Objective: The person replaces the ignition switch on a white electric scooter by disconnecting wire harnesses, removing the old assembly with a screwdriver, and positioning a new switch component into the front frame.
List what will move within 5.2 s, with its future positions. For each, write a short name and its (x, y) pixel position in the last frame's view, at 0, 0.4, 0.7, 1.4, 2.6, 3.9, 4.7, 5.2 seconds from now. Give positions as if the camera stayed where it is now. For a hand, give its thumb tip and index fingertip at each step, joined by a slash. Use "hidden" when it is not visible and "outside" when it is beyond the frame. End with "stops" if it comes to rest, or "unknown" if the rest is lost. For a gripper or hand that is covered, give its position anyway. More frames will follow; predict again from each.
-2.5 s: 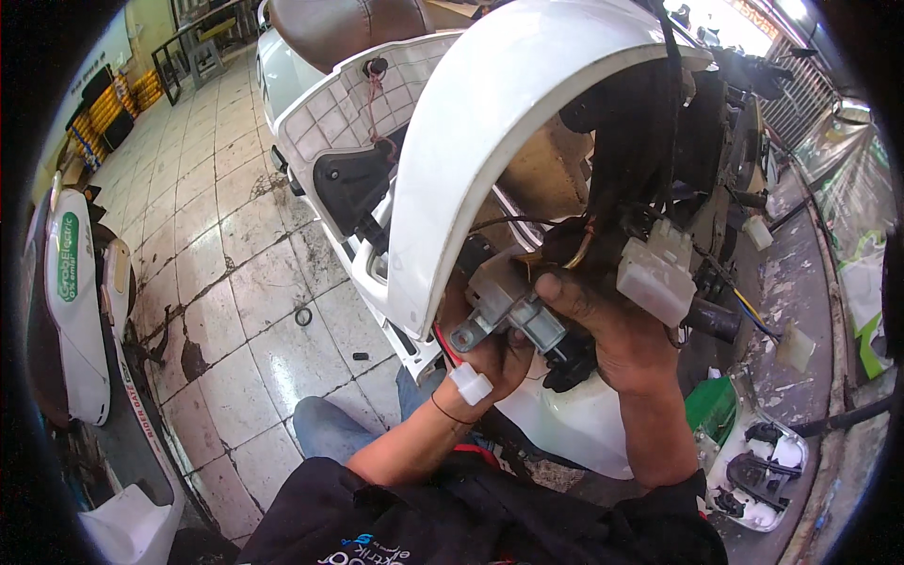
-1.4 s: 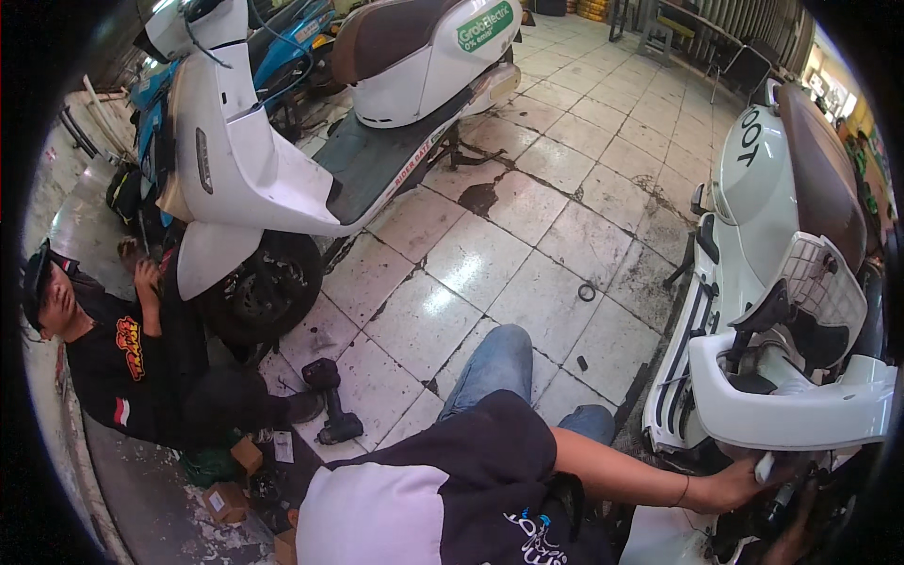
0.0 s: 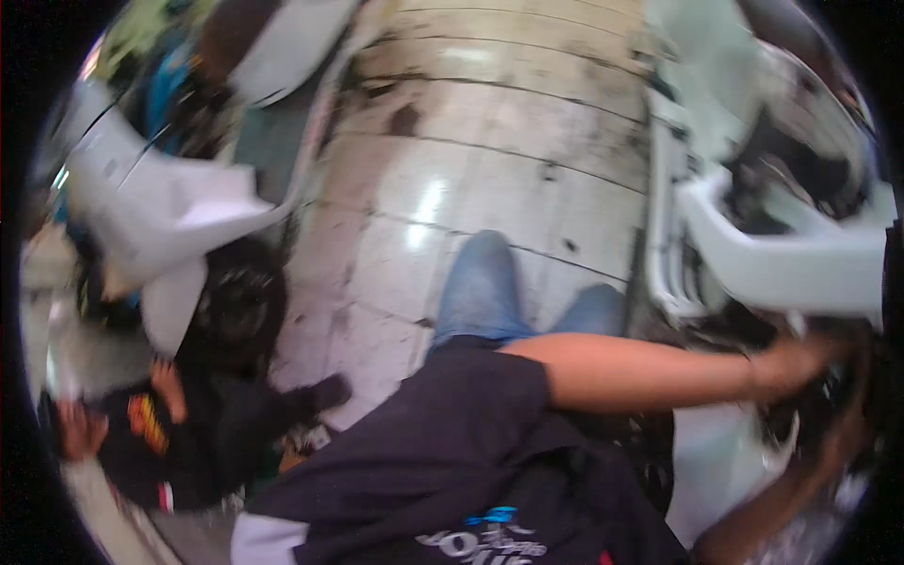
silver ignition switch with black cap: (805, 403) (817, 340) (817, 347) (820, 350) (809, 337) (807, 346) (772, 389) (802, 397)
left hand: (836, 356)/(843, 338) (832, 266)/(845, 298) (830, 273)/(844, 308) (830, 277)/(828, 287) (820, 270)/(820, 291) (825, 276)/(824, 293) (826, 343)/(823, 344) (839, 359)/(853, 349)
right hand: (851, 378)/(871, 346) (852, 340)/(862, 334) (846, 341)/(854, 340) (836, 344)/(848, 344) (838, 337)/(842, 327) (848, 330)/(840, 310) (851, 344)/(841, 331) (851, 377)/(853, 347)

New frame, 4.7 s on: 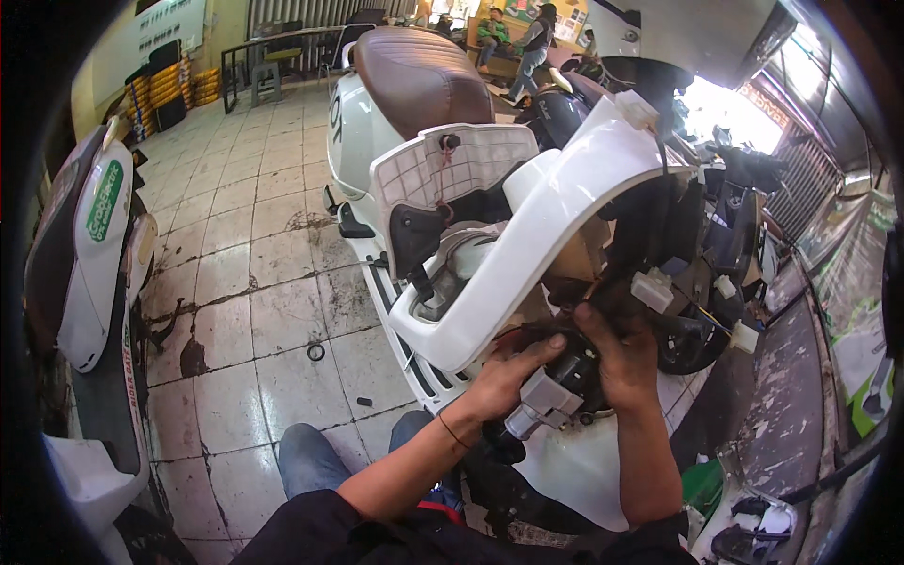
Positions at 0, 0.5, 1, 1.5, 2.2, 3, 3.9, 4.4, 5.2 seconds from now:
silver ignition switch with black cap: (538, 405) (579, 380) (611, 338) (591, 357) (578, 347) (589, 337) (569, 380) (526, 361) (544, 345)
left hand: (554, 335)/(566, 328) (584, 328)/(599, 303) (606, 317)/(619, 293) (579, 330)/(595, 304) (575, 305)/(584, 296) (581, 304)/(586, 295) (554, 338)/(559, 326) (495, 322)/(532, 322) (494, 306)/(530, 292)
right hand: (582, 310)/(579, 301) (629, 310)/(616, 288) (628, 288)/(618, 273) (627, 292)/(621, 279) (628, 290)/(614, 286) (599, 263)/(583, 260) (589, 296)/(579, 273) (576, 299)/(574, 285) (561, 303)/(561, 289)

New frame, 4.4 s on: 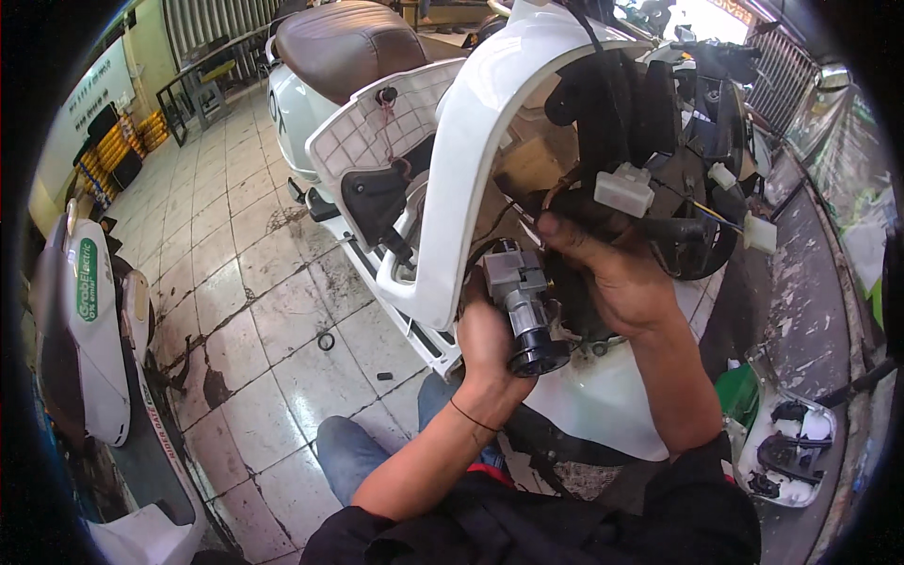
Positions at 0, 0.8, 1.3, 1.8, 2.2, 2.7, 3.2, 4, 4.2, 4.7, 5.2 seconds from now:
silver ignition switch with black cap: (521, 301) (534, 280) (544, 283) (542, 291) (542, 283) (542, 286) (546, 287) (548, 288) (543, 292) stops
left hand: (478, 267)/(519, 257) (471, 250)/(508, 226) (491, 257)/(531, 247) (482, 268)/(551, 259) (484, 260)/(541, 246) (485, 256)/(546, 245) (487, 262)/(532, 247) (493, 256)/(522, 246) (493, 261)/(518, 244) (486, 254)/(522, 246) (479, 252)/(524, 247)
right hand: (553, 224)/(549, 208) (538, 231)/(539, 215) (547, 220)/(535, 211) (530, 231)/(536, 223) (530, 230)/(536, 223) (567, 232)/(536, 225) (564, 238)/(539, 230) (557, 253)/(557, 237) (554, 258)/(552, 246) (550, 252)/(552, 239) (547, 253)/(552, 236)

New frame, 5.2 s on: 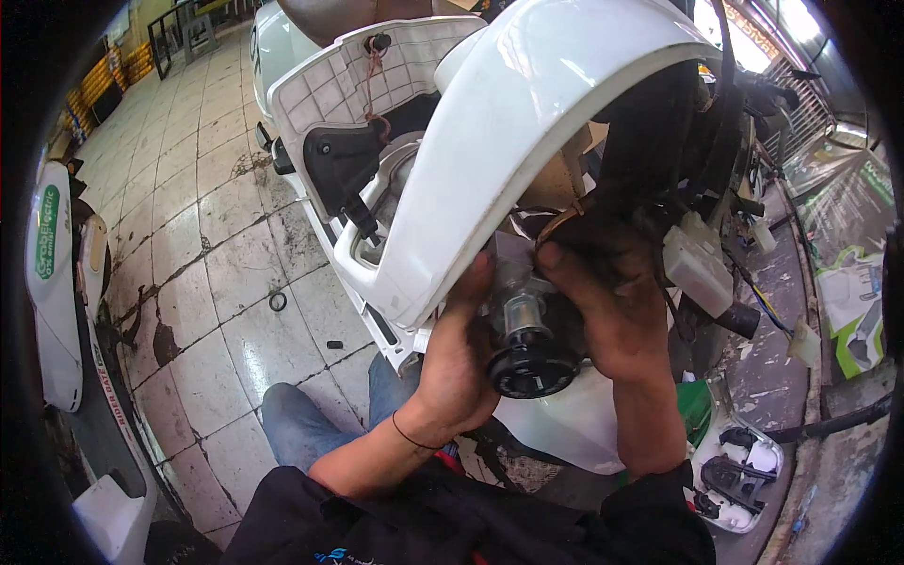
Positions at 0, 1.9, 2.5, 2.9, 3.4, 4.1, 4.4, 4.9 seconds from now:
silver ignition switch with black cap: (523, 307) (497, 282) (511, 285) (523, 291) (523, 283) (520, 276) stops
left hand: (461, 254)/(512, 249) (445, 240)/(519, 227) (436, 245)/(519, 211) (480, 275)/(526, 214) (462, 262)/(527, 206) (467, 255)/(522, 205) (466, 252)/(522, 205) (454, 244)/(526, 206)
right hand: (544, 271)/(552, 250) (554, 305)/(536, 234) (562, 289)/(562, 243) (555, 257)/(555, 242) (555, 255)/(552, 241) (559, 243)/(548, 220) (559, 243)/(549, 218) (573, 229)/(550, 219)

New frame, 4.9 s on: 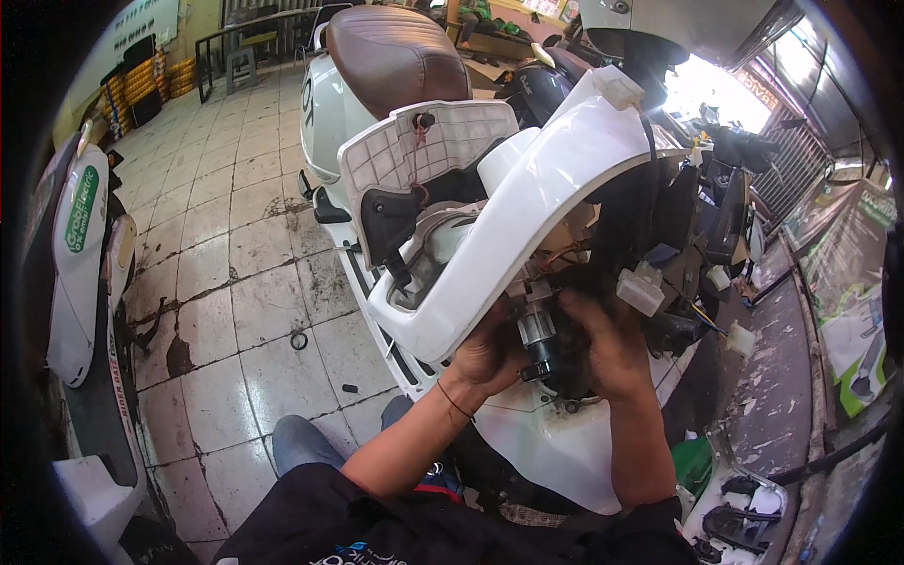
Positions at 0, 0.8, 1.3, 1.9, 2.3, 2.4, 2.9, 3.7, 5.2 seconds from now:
silver ignition switch with black cap: (535, 319) (544, 319) (580, 318) (534, 336) (534, 317) (528, 312) (528, 317) (538, 327) (540, 320)
left hand: (483, 291)/(538, 268) (491, 293)/(543, 267) (518, 289)/(558, 268) (474, 282)/(537, 263) (480, 283)/(540, 268) (475, 283)/(536, 268) (474, 286)/(529, 268) (500, 298)/(518, 263) (526, 312)/(523, 267)
right hand: (572, 283)/(557, 279) (573, 287)/(567, 271) (595, 294)/(598, 266) (590, 293)/(585, 290) (570, 262)/(557, 252) (564, 259)/(551, 255) (562, 268)/(556, 260) (559, 284)/(549, 240) (569, 275)/(572, 262)

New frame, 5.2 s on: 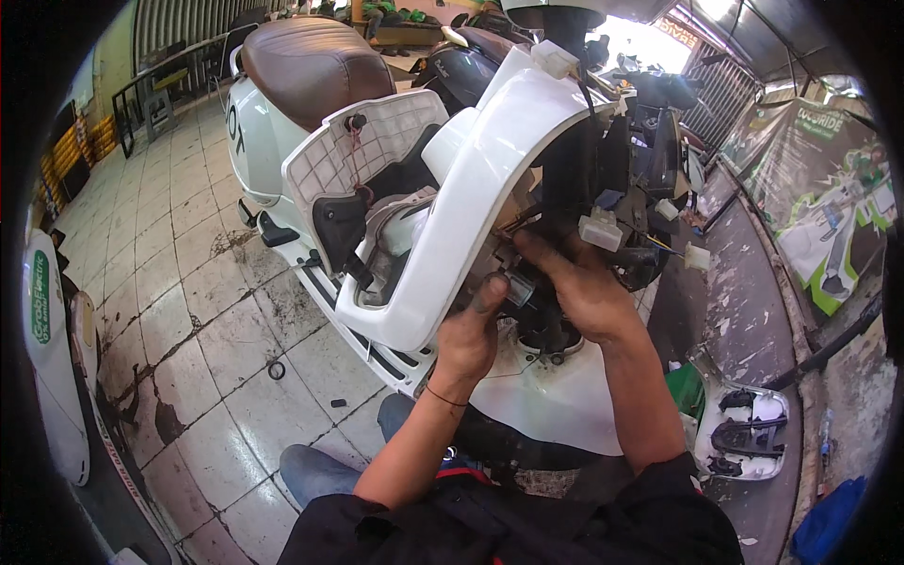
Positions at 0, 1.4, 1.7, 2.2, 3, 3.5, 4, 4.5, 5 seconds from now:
silver ignition switch with black cap: (508, 285) (492, 275) (483, 280) (508, 287) (503, 293) (479, 308) (483, 317) (494, 319) (496, 316)
left hand: (494, 280)/(480, 240) (463, 277)/(472, 250) (501, 322)/(490, 287) (519, 328)/(506, 247) (517, 301)/(481, 260) (525, 344)/(492, 287) (530, 350)/(495, 275) (528, 353)/(496, 276) (536, 320)/(484, 270)
right hand: (526, 237)/(524, 226) (498, 294)/(514, 233) (497, 286)/(510, 239) (511, 283)/(515, 250) (533, 292)/(522, 258) (549, 306)/(551, 286) (539, 305)/(531, 277) (549, 296)/(539, 268) (534, 280)/(531, 257)

